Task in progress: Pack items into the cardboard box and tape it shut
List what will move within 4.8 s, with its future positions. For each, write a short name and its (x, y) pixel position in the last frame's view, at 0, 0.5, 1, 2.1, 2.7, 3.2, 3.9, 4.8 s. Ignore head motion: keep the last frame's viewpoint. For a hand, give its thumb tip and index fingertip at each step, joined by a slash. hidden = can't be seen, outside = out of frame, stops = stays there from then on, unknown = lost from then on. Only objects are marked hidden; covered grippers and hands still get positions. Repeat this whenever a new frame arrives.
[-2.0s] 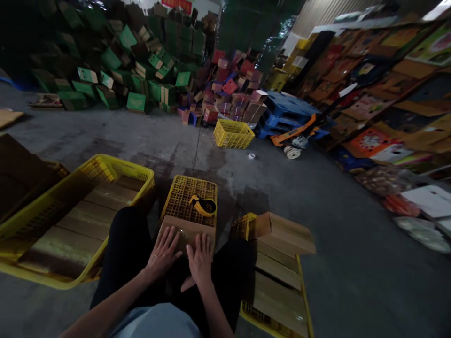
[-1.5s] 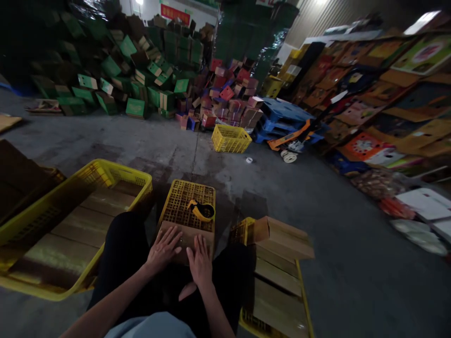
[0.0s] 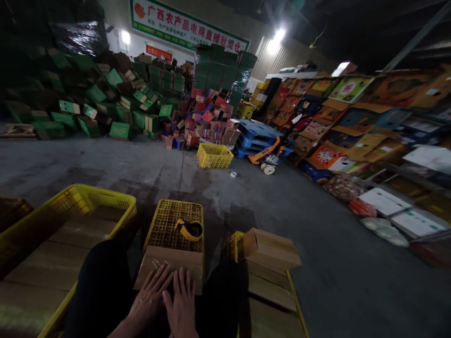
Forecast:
left hand: (162, 289)/(175, 274) (157, 293)/(166, 273) (153, 284)/(157, 265) (151, 267)/(149, 250) (164, 273)/(166, 256) (165, 278)/(174, 261) (154, 271)/(159, 254) (179, 282)/(186, 266)
right hand: (165, 291)/(174, 271) (151, 294)/(162, 271) (170, 291)/(177, 272) (189, 271)/(194, 258) (169, 272)/(181, 256) (168, 274)/(179, 256) (154, 271)/(164, 253) (147, 278)/(152, 263)

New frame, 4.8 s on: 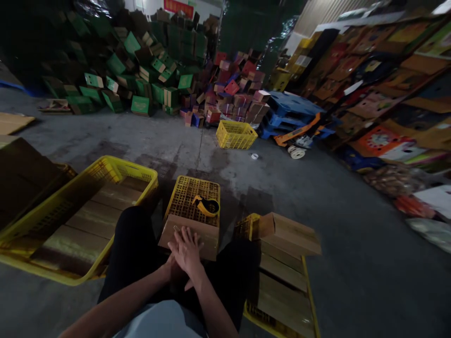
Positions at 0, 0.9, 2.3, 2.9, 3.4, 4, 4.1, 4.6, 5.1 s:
right hand: (170, 243)/(174, 231) (175, 250)/(179, 240) (185, 237)/(192, 227) (194, 241)/(203, 232) (187, 252)/(194, 239) (181, 253)/(189, 239) (183, 245)/(191, 233) (207, 242)/(215, 233) (217, 230)/(217, 229)

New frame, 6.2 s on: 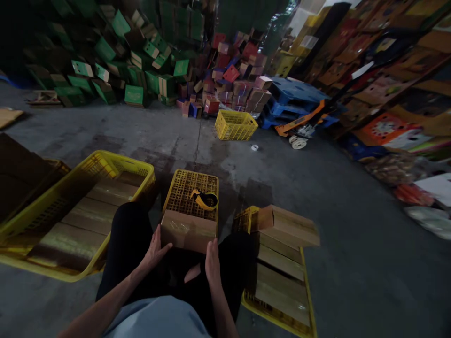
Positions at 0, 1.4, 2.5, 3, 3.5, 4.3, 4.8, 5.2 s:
left hand: (169, 242)/(159, 225) (176, 248)/(177, 230) (172, 239)/(174, 224) (186, 240)/(189, 225) (186, 239)/(193, 226) (177, 242)/(178, 227) (177, 245)/(184, 231) (177, 243)/(184, 230)
right hand: (205, 252)/(210, 238) (183, 256)/(196, 239) (195, 245)/(203, 232) (193, 240)/(202, 229) (190, 239)/(200, 228) (184, 249)/(193, 236) (175, 247)/(185, 231) (177, 241)/(184, 228)

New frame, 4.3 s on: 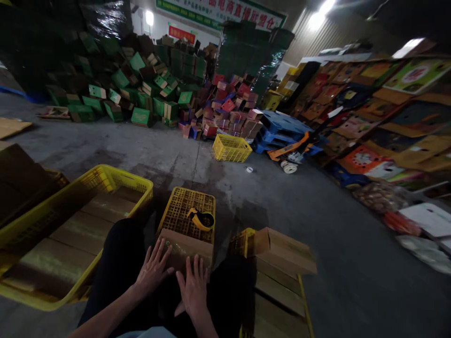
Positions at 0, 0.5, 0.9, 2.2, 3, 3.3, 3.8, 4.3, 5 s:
small taped brown cardboard box: (182, 254) (181, 255) (182, 255) (183, 253) (188, 255) (197, 253) (184, 252) (184, 248) (188, 250)
right hand: (178, 272)/(187, 257) (168, 269)/(179, 252) (171, 262)/(179, 247) (183, 262)/(191, 247) (209, 255)/(216, 242) (197, 254)/(205, 236) (158, 269)/(170, 242) (195, 259)/(199, 242) (188, 247)/(195, 231)

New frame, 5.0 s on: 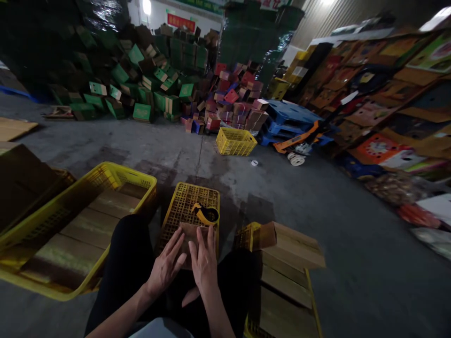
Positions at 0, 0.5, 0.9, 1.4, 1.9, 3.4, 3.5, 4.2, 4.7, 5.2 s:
small taped brown cardboard box: (192, 246) (193, 248) (192, 248) (193, 249) (193, 247) (191, 251) (192, 249) (184, 252) (185, 252) (187, 255)
right hand: (192, 243)/(199, 227) (203, 244)/(203, 233) (202, 244)/(206, 229) (199, 252)/(209, 235) (194, 257)/(200, 239) (200, 255)/(198, 246) (200, 255)/(197, 247) (176, 250)/(178, 240) (169, 252)/(172, 235) (181, 275)/(180, 257)

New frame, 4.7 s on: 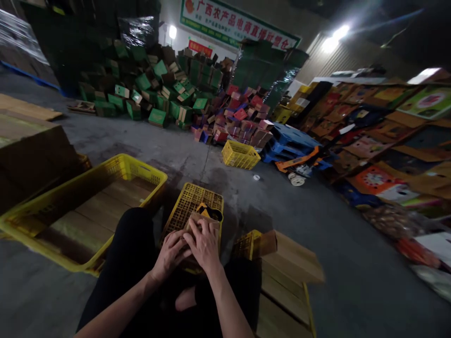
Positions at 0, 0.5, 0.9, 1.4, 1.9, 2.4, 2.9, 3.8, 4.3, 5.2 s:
left hand: (189, 249)/(191, 238) (186, 249)/(188, 239) (193, 253)/(202, 238) (197, 255)/(205, 241) (197, 254)/(205, 241) (197, 254)/(204, 241) (201, 249)/(205, 242) (212, 254)/(218, 234) (211, 253)/(217, 234) (201, 247)/(200, 223)
right hand: (186, 234)/(189, 220) (196, 255)/(197, 239) (203, 256)/(207, 240) (209, 258)/(212, 241) (216, 251)/(220, 242) (217, 243)/(218, 238) (214, 238)/(218, 234) (220, 230)/(217, 237) (221, 232)/(217, 234) (218, 248)/(217, 237)

